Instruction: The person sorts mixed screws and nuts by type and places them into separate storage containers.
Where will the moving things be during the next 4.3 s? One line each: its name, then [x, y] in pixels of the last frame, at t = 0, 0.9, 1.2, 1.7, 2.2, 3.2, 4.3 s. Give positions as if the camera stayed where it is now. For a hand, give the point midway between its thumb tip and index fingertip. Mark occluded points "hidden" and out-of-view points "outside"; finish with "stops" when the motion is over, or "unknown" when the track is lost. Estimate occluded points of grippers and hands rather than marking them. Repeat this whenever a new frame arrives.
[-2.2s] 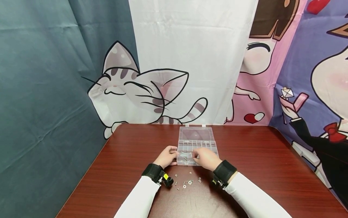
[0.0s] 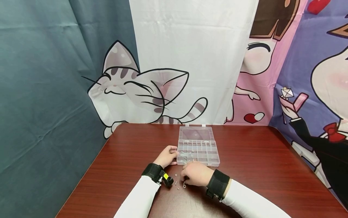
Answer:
small silver screw: [184, 182] [182, 179] [186, 165] [192, 158] [193, 158] hidden hidden
right hand: [180, 182] [181, 179] [182, 166] [188, 159] [188, 159] [178, 165] [173, 185]

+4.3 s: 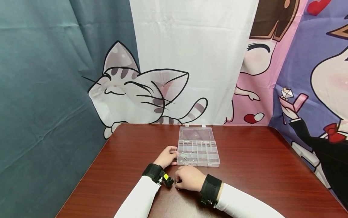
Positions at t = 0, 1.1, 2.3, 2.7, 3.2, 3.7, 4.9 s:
small silver screw: [176, 183] [184, 167] [196, 157] hidden hidden hidden hidden
right hand: [173, 185] [182, 169] [192, 158] [192, 157] [195, 159] unknown

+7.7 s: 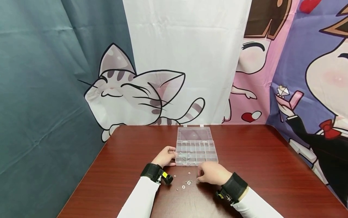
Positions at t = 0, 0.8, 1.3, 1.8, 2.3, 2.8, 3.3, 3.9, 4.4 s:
small silver nut: [198, 181] [197, 180] [198, 180] [201, 163] [204, 147] [203, 150] [202, 151] hidden hidden
right hand: [195, 179] [195, 180] [197, 180] [198, 164] [201, 149] [199, 151] [199, 152] [196, 152] [187, 165]

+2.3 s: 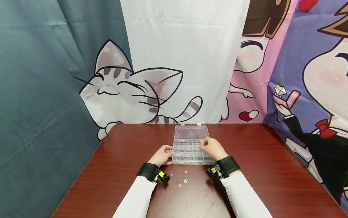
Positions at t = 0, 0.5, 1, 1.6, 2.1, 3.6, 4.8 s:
small silver nut: [186, 171] [186, 171] [186, 171] [186, 171] [186, 171] [185, 166] [200, 150]
right hand: [198, 148] [196, 150] [196, 151] [193, 151] [184, 164] [183, 169] [196, 150]

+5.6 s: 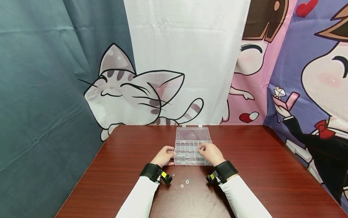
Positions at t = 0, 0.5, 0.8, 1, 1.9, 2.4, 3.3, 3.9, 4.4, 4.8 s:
small silver nut: [173, 175] [173, 175] [173, 175] [173, 175] [173, 173] [195, 149] [201, 149] [201, 150] hidden hidden
right hand: [194, 151] [176, 164] unknown

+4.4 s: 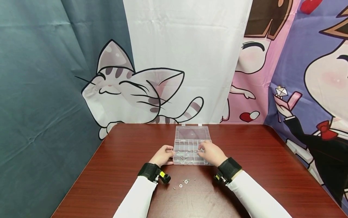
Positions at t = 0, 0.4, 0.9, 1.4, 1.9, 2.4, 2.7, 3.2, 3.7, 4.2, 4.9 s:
flat silver washer: [186, 182] [186, 182] [185, 181] [183, 183] [183, 183] [183, 182] [183, 182] [182, 182] [182, 182] [183, 176] [198, 154]
right hand: [194, 153] [186, 166] [182, 183] [182, 182] [180, 184] [179, 183] [180, 183] [181, 183] [181, 184] [182, 178] [194, 156]

